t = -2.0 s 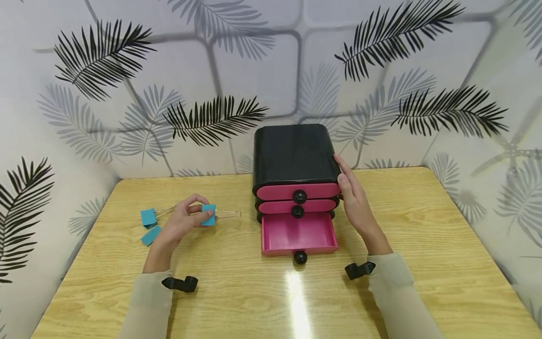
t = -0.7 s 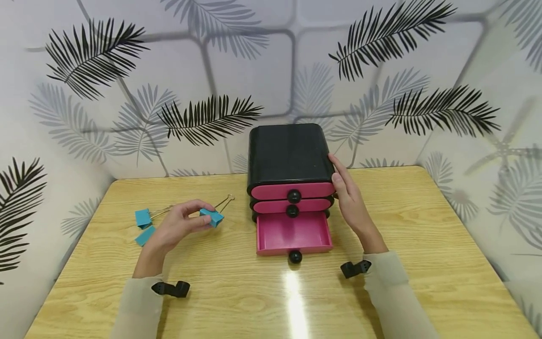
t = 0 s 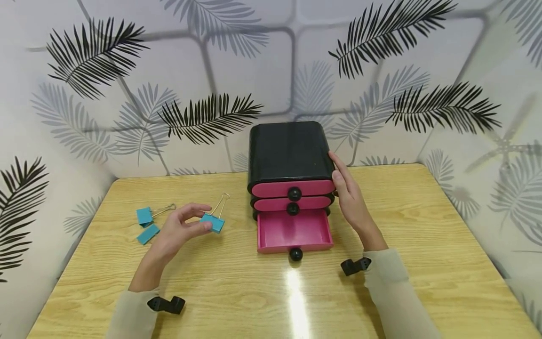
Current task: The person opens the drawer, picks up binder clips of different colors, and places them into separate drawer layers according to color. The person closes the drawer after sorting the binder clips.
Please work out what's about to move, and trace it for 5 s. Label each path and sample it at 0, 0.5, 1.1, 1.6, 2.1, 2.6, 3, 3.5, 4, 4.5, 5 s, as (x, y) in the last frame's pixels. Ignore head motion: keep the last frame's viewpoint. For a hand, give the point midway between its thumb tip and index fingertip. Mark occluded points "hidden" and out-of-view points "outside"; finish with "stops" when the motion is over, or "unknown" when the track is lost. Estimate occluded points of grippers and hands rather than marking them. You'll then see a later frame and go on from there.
blue binder clip: (213, 222) (219, 232) (243, 239) (253, 243) (260, 246) (272, 239) (282, 235) (293, 236) (304, 237) (310, 237) (316, 236)
left hand: (217, 213) (221, 226) (243, 234) (249, 237) (256, 237) (268, 232) (277, 228) (287, 231) (295, 232) (301, 232) (306, 232)

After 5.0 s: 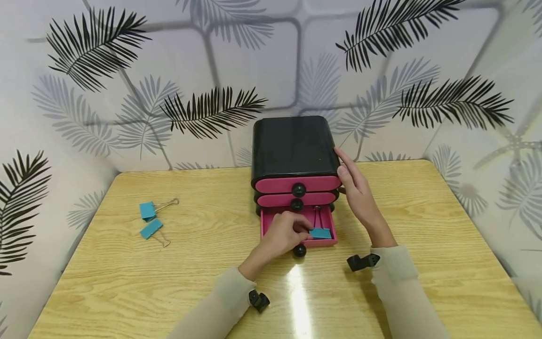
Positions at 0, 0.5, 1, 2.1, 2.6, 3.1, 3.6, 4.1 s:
left hand: (310, 228) (311, 229) (310, 227) (282, 227) (258, 227) (222, 223) (198, 219) (180, 218)

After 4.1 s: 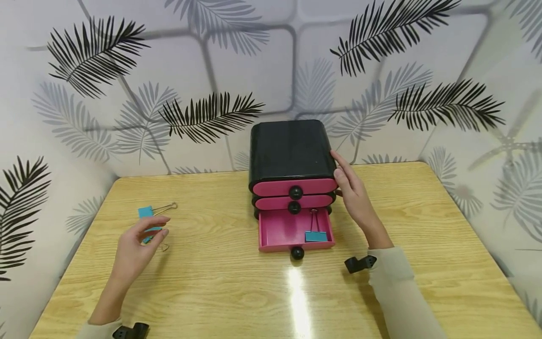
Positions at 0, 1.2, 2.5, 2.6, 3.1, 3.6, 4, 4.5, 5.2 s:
blue binder clip: (151, 234) (151, 234) (161, 235) (162, 234) (176, 231) (190, 231) (202, 233) (218, 235) (236, 239)
left hand: (178, 221) (165, 229) (173, 231) (174, 230) (181, 227) (195, 227) (205, 228) (219, 227) (234, 230)

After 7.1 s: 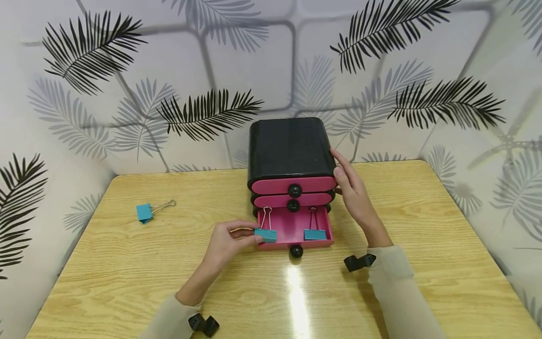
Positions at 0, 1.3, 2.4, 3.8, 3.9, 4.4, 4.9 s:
blue binder clip: (266, 235) (287, 236) (295, 236) stops
left hand: (263, 228) (282, 230) (287, 230) (274, 228) (272, 226) (253, 216) (231, 204)

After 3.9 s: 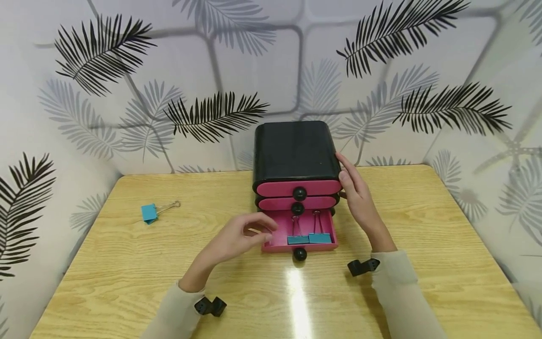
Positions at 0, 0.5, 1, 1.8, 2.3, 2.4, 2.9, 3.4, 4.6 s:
left hand: (276, 228) (258, 218) (236, 206) (209, 194) (196, 191) (193, 191) (178, 190) (167, 192) (163, 206)

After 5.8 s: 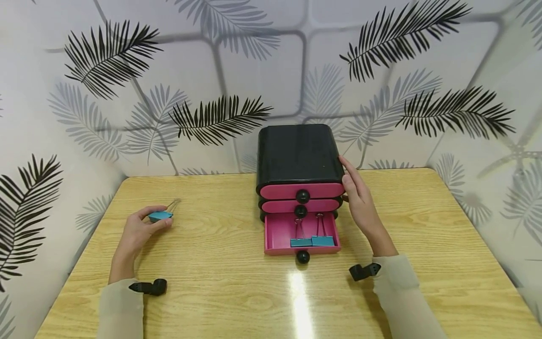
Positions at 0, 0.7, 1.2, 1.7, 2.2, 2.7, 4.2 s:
blue binder clip: (161, 216) (166, 210) (172, 208) (173, 202) (177, 202) (179, 201) (207, 202)
left hand: (178, 210) (178, 204) (181, 202) (180, 198) (184, 198) (185, 197) (212, 199)

